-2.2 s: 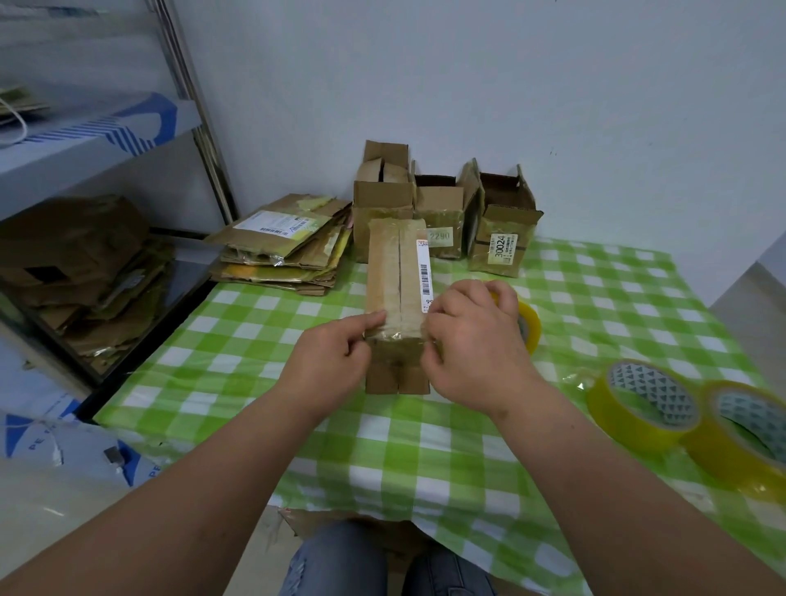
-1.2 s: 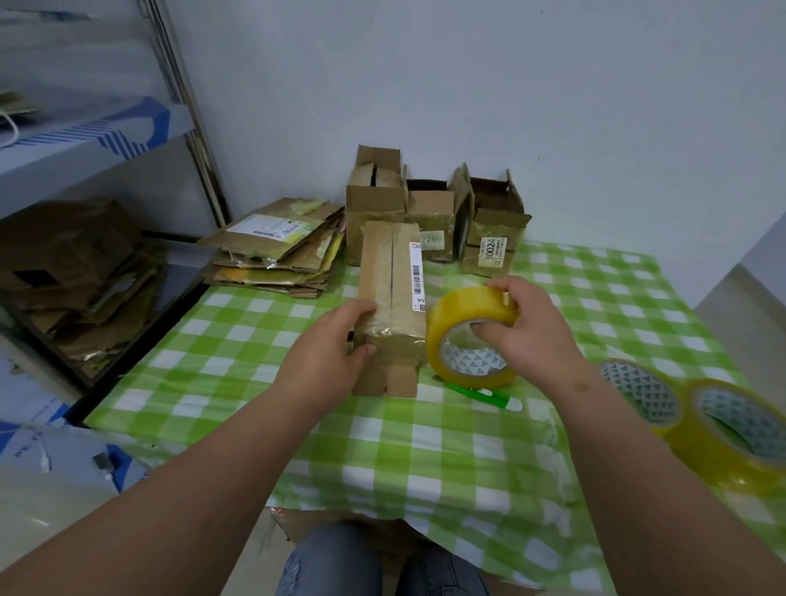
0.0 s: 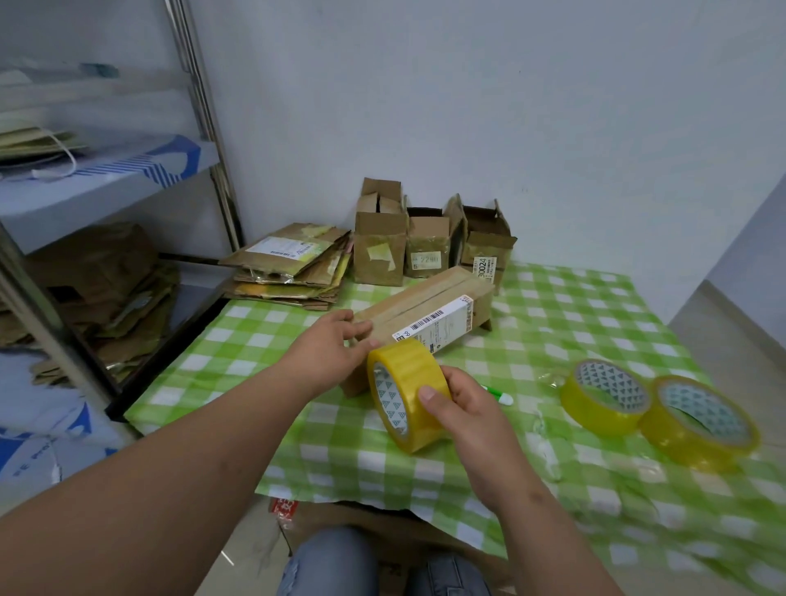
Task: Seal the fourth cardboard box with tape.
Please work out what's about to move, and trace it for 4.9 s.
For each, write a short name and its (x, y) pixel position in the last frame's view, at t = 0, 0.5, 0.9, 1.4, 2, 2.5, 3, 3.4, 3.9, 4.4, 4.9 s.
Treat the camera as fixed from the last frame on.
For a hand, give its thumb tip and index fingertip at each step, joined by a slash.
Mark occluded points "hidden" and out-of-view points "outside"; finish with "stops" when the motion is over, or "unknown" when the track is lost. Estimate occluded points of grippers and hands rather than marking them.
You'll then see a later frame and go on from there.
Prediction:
roll of yellowish packing tape: (408, 394) (410, 397) (423, 413) (420, 405) (421, 401) (425, 408) stops
green utility knife: (494, 394) (494, 394) (494, 394) (494, 394) (494, 394) (494, 394) (494, 394) (494, 394) (468, 385) (456, 342) (414, 341)
left hand: (376, 338)/(369, 320) (382, 344)/(371, 318) (387, 348)/(371, 319) (396, 342)/(376, 308) (402, 341)/(396, 309) (402, 337)/(397, 308) (382, 310)/(376, 283) (389, 342)/(379, 360) (406, 360)/(403, 373) (406, 360)/(406, 368) (408, 358)/(406, 361)
right hand: (415, 385)/(412, 370) (419, 396)/(409, 386) (434, 402)/(422, 397) (438, 418)/(421, 403) (440, 404)/(427, 396) (438, 398)/(424, 412) (448, 394)/(445, 414) (458, 401)/(442, 406) (464, 384)/(462, 374) (449, 348)/(448, 343) (425, 337)/(406, 339)

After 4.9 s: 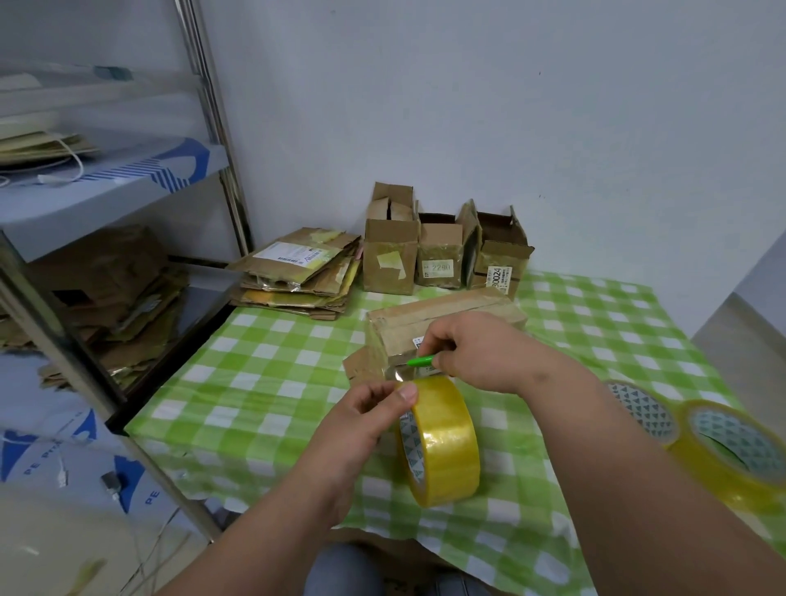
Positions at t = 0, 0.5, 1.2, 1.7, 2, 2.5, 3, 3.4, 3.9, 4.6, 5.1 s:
long cardboard box with barcode label: (436, 326) (436, 326) (436, 326) (436, 326) (436, 326) (436, 326) (452, 328) (448, 332) (447, 337) (448, 335) (446, 330)
roll of yellowish packing tape: (437, 440) (437, 438) (437, 440) (436, 442) (439, 444) (437, 445) (438, 448) (438, 449) (447, 412) (447, 408) (452, 405)
green utility knife: (425, 361) (421, 364) (423, 369) (471, 368) (464, 388) hidden hidden hidden (486, 392) stops
left hand: (419, 383)/(417, 381) (420, 387)/(413, 382) (416, 390)/(412, 388) (416, 396)/(411, 394) (419, 395)/(417, 392) (421, 394)/(419, 394) (423, 349)/(427, 330) (435, 371)/(417, 334) (405, 362)/(417, 338) (412, 369)/(414, 344) (401, 362)/(395, 308)
right hand: (437, 355)/(416, 356) (439, 356)/(417, 361) (431, 362)/(419, 362) (476, 369)/(459, 368) (463, 378)/(454, 373) (414, 383)/(418, 390) (414, 389)/(413, 383) (431, 383)/(434, 385) (455, 356)/(453, 354) (457, 349)/(448, 338) (470, 349)/(472, 352)

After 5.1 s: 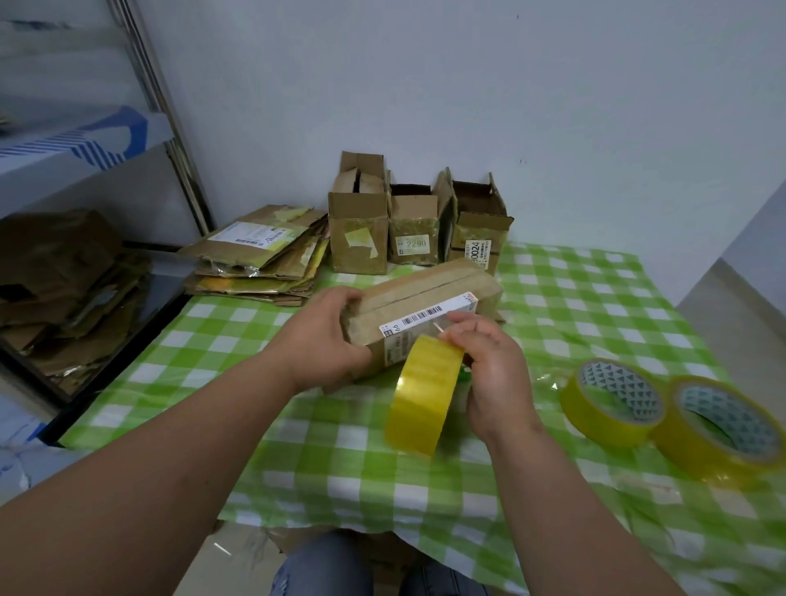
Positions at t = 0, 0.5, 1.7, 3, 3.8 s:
long cardboard box with barcode label: (418, 313) (374, 311) (367, 369) (400, 378) (415, 389)
roll of yellowish packing tape: (424, 396) (464, 405) (473, 493) (468, 482) (485, 497)
left hand: (369, 351)/(362, 291) (294, 334)/(315, 266) (349, 326)/(325, 304) (393, 393)/(397, 345) (391, 402)/(407, 364)
right hand: (443, 334)/(443, 337) (472, 342)/(466, 329) (455, 406)/(457, 418) (450, 397)/(450, 405) (469, 407)/(470, 415)

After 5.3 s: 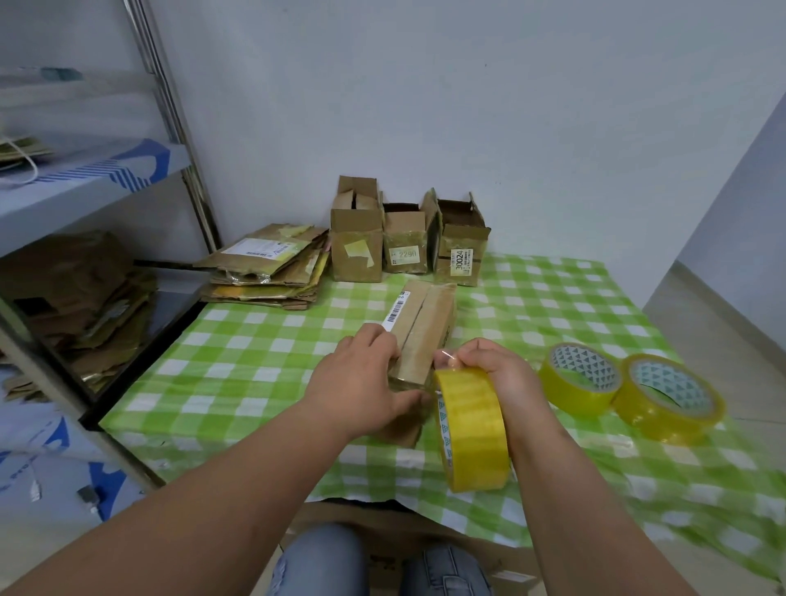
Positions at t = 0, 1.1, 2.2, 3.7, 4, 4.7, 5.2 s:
long cardboard box with barcode label: (411, 350) (435, 341) (435, 341) (410, 349) (408, 347) (407, 342) (401, 280)
roll of yellowish packing tape: (470, 428) (454, 427) (469, 376) (517, 393) stops
left hand: (428, 396)/(398, 358) (449, 350)/(450, 345) (442, 321)/(452, 335) (382, 379)/(393, 346) (379, 371)/(385, 349) (415, 353)/(380, 345) (386, 332)/(344, 271)
right hand: (453, 362)/(458, 367) (464, 346)/(455, 344) (456, 369)/(469, 352) (397, 368)/(426, 350) (400, 369)/(418, 373) (419, 363)/(413, 358) (453, 335)/(464, 310)

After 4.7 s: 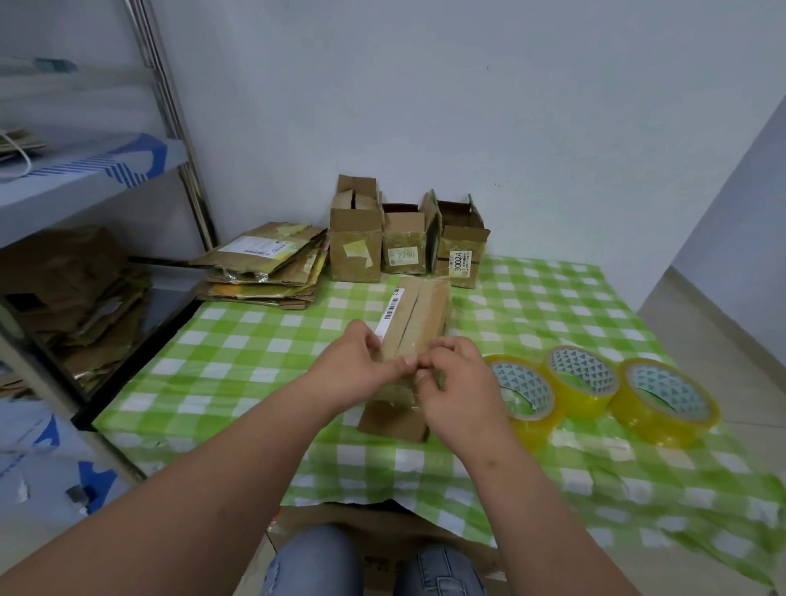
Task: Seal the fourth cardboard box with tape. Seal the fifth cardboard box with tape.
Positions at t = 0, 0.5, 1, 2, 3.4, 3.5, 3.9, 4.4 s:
long cardboard box with barcode label: (409, 344) (403, 283) (418, 257) (551, 250) (504, 265) stops
left hand: (415, 355)/(380, 347) (387, 334)/(344, 272) (363, 282)/(411, 289) (517, 271)/(512, 256) (402, 286)/(399, 261) (372, 292)/(367, 267) (263, 285)/(271, 256) (244, 275)/(268, 250)
right hand: (420, 365)/(412, 360) (453, 337)/(464, 313) (438, 308)/(437, 280) (571, 264)/(564, 265) (479, 274)/(479, 253) (428, 284)/(429, 262) (352, 313)/(353, 294) (337, 317)/(338, 301)

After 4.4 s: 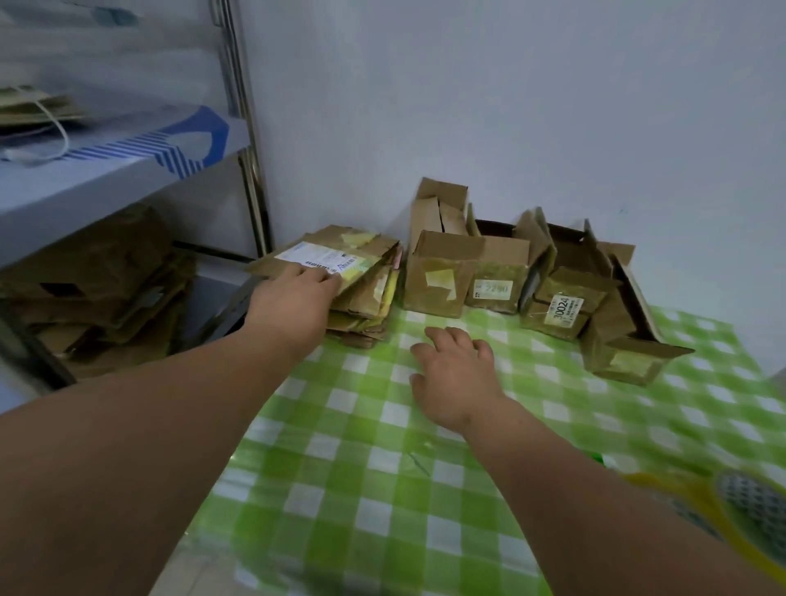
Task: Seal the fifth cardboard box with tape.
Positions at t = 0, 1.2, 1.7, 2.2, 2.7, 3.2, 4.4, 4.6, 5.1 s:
short cardboard box with white label and yellow tape: (327, 261) (439, 382) (453, 445) (454, 444) (444, 451) (437, 448) (438, 452) stops
left hand: (307, 301)/(336, 270) (284, 330)/(310, 343) (382, 371)/(386, 341) (365, 335)/(396, 341) (423, 445)/(416, 415) (398, 425)/(372, 420) (438, 445)/(408, 368) (455, 493)/(432, 379) (466, 484)/(452, 384)
right hand: (414, 369)/(413, 343) (564, 416)/(573, 391) (528, 490)/(537, 441) (523, 490)/(522, 413) (503, 489)/(494, 414) (504, 436)/(533, 393) (494, 439)/(493, 420) (499, 444)/(484, 411) (501, 444)/(481, 433)

